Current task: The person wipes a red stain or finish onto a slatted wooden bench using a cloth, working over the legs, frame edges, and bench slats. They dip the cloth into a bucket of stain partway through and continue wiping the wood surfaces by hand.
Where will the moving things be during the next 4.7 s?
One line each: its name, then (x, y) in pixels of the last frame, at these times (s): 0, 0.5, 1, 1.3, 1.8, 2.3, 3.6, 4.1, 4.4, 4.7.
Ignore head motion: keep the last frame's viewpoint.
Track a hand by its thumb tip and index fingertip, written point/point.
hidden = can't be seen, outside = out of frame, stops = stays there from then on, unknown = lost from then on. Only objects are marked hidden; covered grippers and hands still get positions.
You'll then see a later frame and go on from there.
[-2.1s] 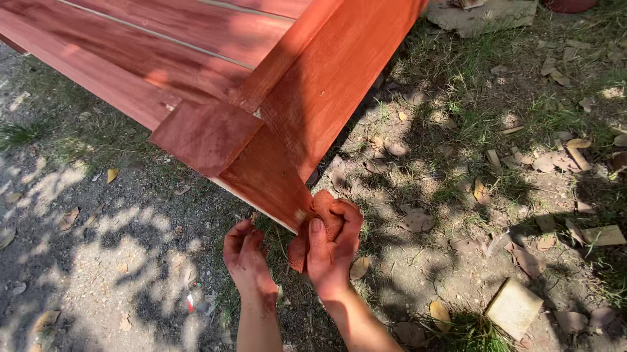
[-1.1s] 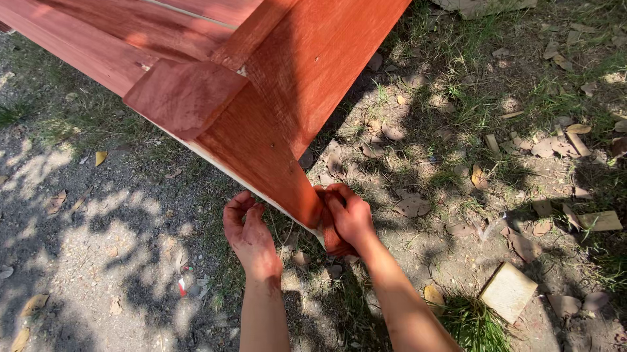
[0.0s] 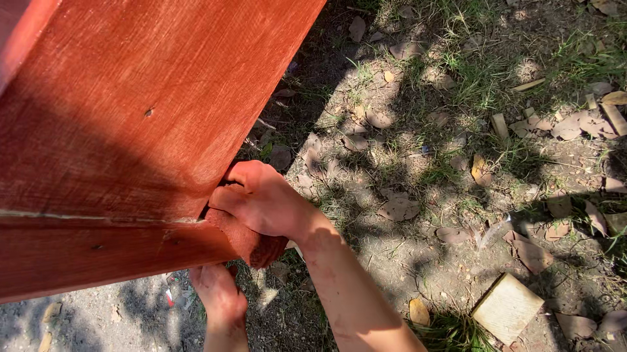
red-stained cloth: (250, 240) (259, 241) (273, 226) (256, 240) (295, 221) (337, 226) (289, 249) (273, 275) (313, 235) (299, 259)
left hand: (207, 250)/(205, 241) (200, 253)/(195, 246) (198, 246)/(200, 241) (208, 242)/(205, 235) (207, 245)/(207, 241) (219, 242)/(223, 245) (217, 258)/(211, 248) (194, 262)/(185, 251) (222, 256)/(219, 246) (217, 232)/(215, 219)
right hand: (218, 203)/(209, 200) (212, 211)/(205, 198) (245, 198)/(239, 203) (224, 199)/(218, 197) (264, 198)/(259, 205) (307, 207)/(312, 211) (306, 211)/(298, 215) (296, 240)/(288, 237) (321, 196)/(311, 196) (311, 219)/(308, 209)

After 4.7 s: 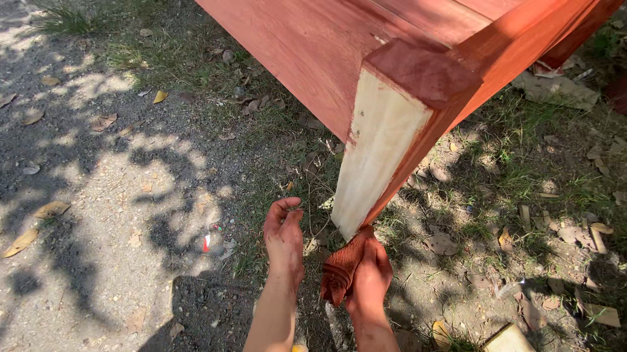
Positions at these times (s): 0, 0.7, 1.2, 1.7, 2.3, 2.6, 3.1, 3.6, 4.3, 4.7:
red-stained cloth: (345, 266) (462, 112) (446, 111) (378, 188) (402, 146) (473, 151) (391, 210) (420, 70) (387, 216) (414, 206)
left hand: (297, 213)/(297, 203) (306, 169)/(308, 163) (291, 169)/(297, 165) (277, 170)/(280, 160) (284, 165)/(291, 156) (280, 166)/(287, 159) (303, 174)/(308, 167) (303, 178)/(307, 171) (289, 200)/(293, 195) (298, 205)/(300, 200)
right hand: (372, 236)/(366, 228) (375, 131)/(376, 106) (387, 147)/(373, 132) (333, 196)/(335, 188) (337, 159)/(339, 147) (396, 182)/(365, 154) (344, 224)/(339, 208) (396, 116)/(390, 40) (356, 232)/(340, 216) (377, 233)/(355, 211)

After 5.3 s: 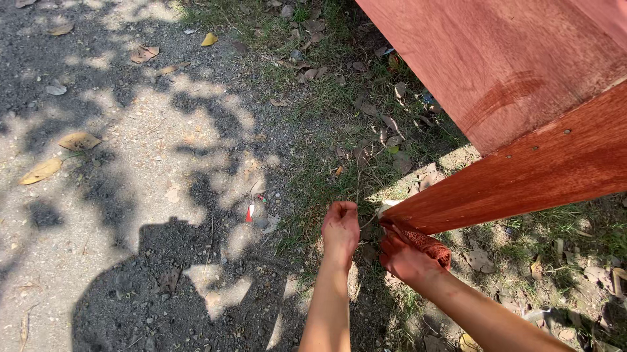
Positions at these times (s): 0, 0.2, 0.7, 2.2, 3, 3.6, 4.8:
red-stained cloth: (421, 244) (442, 256) (385, 260) (403, 224) (407, 198) (459, 153) (433, 215)
left hand: (352, 210)/(355, 209) (373, 241)/(377, 236) (366, 240)/(385, 242) (408, 203)/(371, 193) (418, 189)/(379, 177) (479, 154)/(454, 120) (467, 238)/(480, 195)
right hand: (396, 266)/(385, 256) (419, 288)/(400, 281) (411, 245)/(392, 236) (416, 224)/(408, 224) (466, 194)/(450, 183) (460, 200)/(454, 194) (496, 192)/(495, 187)

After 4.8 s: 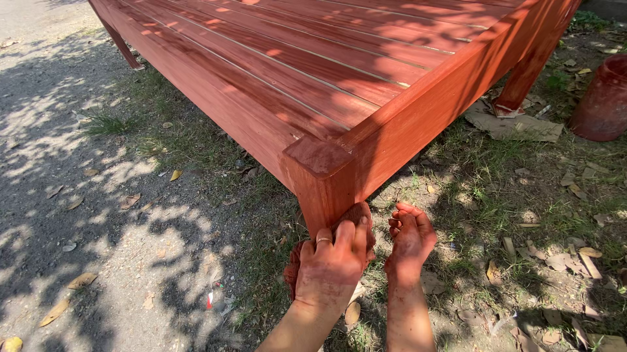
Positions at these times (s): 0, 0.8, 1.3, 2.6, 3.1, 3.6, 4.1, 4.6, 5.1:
red-stained cloth: (328, 249) (308, 220) (334, 282) (348, 303) (348, 340) (353, 305) (360, 322) (360, 309) (349, 309)
left hand: (367, 259)/(356, 221) (303, 219)/(275, 199) (325, 270)/(316, 258) (332, 277)/(333, 279) (346, 305)/(336, 312) (334, 275)/(352, 269) (342, 305)/(363, 304) (338, 287)/(356, 283) (323, 294)/(317, 294)
right hand: (403, 212)/(400, 208) (374, 223)/(367, 222) (379, 228)/(374, 229) (385, 237)/(381, 237) (392, 233)/(389, 233) (395, 235)/(391, 232) (398, 250)/(394, 245) (400, 251)/(394, 247) (424, 259)/(420, 256)

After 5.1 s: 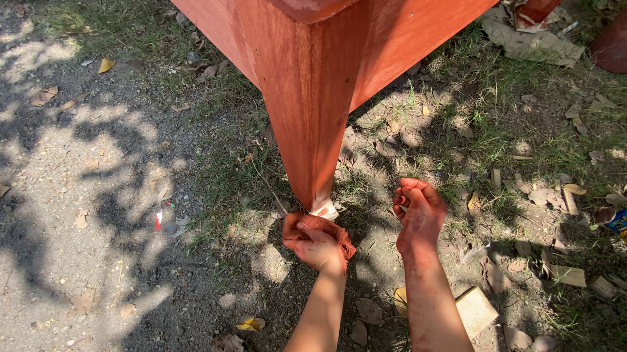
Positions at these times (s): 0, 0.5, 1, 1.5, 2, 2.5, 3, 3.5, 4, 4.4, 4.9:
red-stained cloth: (319, 235) (349, 231) (333, 228) (332, 231) (335, 236) (316, 250) (333, 236) (340, 184) (335, 134) (328, 194) (344, 212)
left hand: (292, 219)/(286, 218) (323, 228)/(330, 216) (293, 224)/(296, 217) (292, 209)/(295, 202) (287, 204)/(288, 198) (282, 201)/(282, 194) (272, 199)/(273, 192) (248, 154)/(253, 148) (224, 167)/(231, 156) (202, 183)/(206, 171) (217, 183)/(224, 169)
right hand: (407, 188)/(404, 185) (336, 227)/(340, 206) (334, 221)/(341, 212) (331, 215)/(339, 204) (329, 223)/(331, 212) (314, 227)/(320, 222) (333, 221)/(330, 208) (322, 199)/(343, 153) (287, 159)/(270, 118) (291, 210)/(288, 176) (320, 226)/(311, 212)

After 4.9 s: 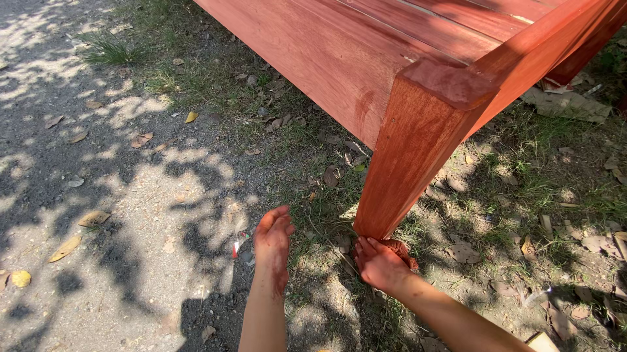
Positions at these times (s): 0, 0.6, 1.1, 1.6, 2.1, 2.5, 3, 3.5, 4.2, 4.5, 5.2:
red-stained cloth: (394, 253) (418, 189) (359, 232) (412, 64) (397, 132) (382, 189) (560, 256) outside (456, 85) (442, 133) (424, 108)
left hand: (285, 221)/(289, 209) (336, 185)/(344, 189) (330, 190)/(339, 204) (308, 119)/(293, 107) (307, 135)/(304, 126) (337, 182)/(330, 171) (450, 215)/(435, 208) outside (409, 125)/(395, 122) (426, 101)/(409, 99) (407, 94)/(394, 83)
right hand: (371, 266)/(360, 252) (382, 219)/(364, 182) (347, 248)/(326, 223) (404, 93)/(358, 6) (411, 172)/(378, 78) (393, 212)/(360, 169) (552, 216)/(545, 199) outside (463, 94)/(439, 84) (482, 130)/(461, 129) (439, 113)/(419, 95)

